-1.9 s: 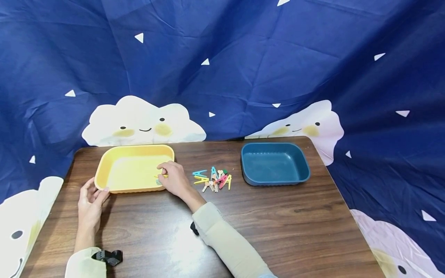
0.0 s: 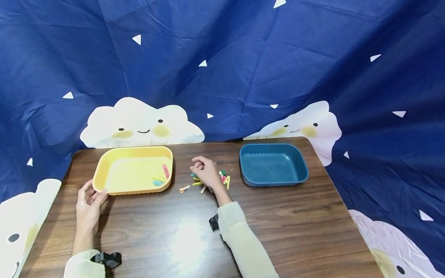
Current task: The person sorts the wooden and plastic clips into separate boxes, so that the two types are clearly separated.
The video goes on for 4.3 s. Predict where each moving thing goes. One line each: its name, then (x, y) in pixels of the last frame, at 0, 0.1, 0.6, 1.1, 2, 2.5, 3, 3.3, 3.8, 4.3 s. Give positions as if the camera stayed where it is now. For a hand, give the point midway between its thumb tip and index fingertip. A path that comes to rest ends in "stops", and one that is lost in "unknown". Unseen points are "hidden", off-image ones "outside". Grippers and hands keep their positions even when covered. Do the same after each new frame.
blue plastic clip: (193, 175) (193, 175) (193, 175) (193, 175) (196, 173) (196, 172) (197, 168) (198, 167) (197, 165) (192, 164)
right hand: (197, 164) (198, 164) (202, 167) (202, 170) (200, 173) (202, 173) (202, 169) (203, 169) (201, 167) (197, 165)

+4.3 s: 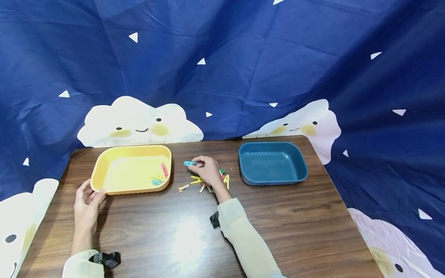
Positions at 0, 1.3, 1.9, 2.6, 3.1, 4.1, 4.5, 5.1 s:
blue plastic clip: (191, 164) (172, 164) (163, 166) (157, 170) (156, 172) (163, 176) stops
right hand: (196, 164) (178, 165) (171, 166) (165, 169) (163, 170) (164, 170) (166, 170) (177, 167)

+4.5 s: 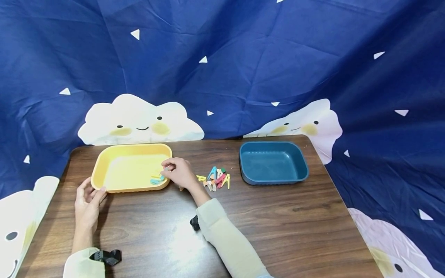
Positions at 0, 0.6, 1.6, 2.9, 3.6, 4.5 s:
yellow plastic clip: (202, 178) hidden hidden (197, 175) (197, 172) (197, 170)
right hand: (167, 168) (178, 166) (192, 168) (196, 176) (196, 173) (196, 170)

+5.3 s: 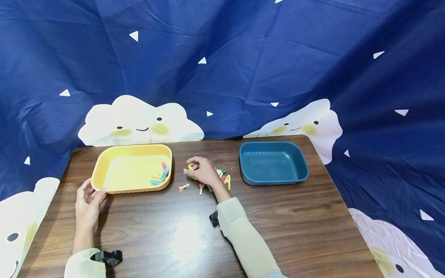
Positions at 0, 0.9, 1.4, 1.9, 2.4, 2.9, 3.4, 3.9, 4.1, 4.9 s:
yellow plastic clip: (191, 168) (176, 166) (167, 167) (164, 167) (159, 179) stops
right hand: (191, 166) (175, 166) (167, 167) (163, 166) (163, 167) (166, 166) (179, 164) (192, 162) (197, 161) (214, 164)

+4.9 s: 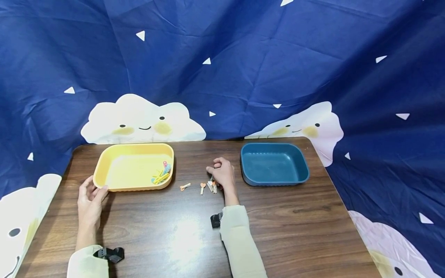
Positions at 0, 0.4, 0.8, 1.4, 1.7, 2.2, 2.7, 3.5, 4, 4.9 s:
blue plastic clip: (218, 171) (220, 170) (219, 170) (217, 170) (217, 169) (215, 168) (212, 167) (206, 167) (199, 165) (178, 165)
right hand: (215, 164) (220, 167) (220, 168) (220, 169) (220, 167) (217, 164) (215, 163) (209, 162) (201, 161) (181, 162)

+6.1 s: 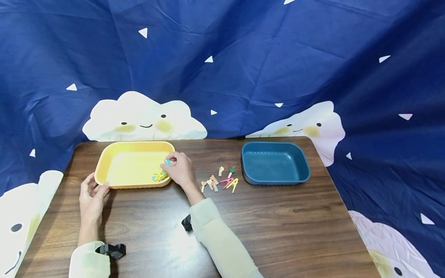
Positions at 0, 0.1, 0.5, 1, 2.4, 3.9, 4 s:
blue plastic clip: (168, 164) (168, 165) (163, 173) stops
right hand: (169, 162) (168, 162) (168, 163) (171, 162) (204, 159) (227, 180) (227, 180)

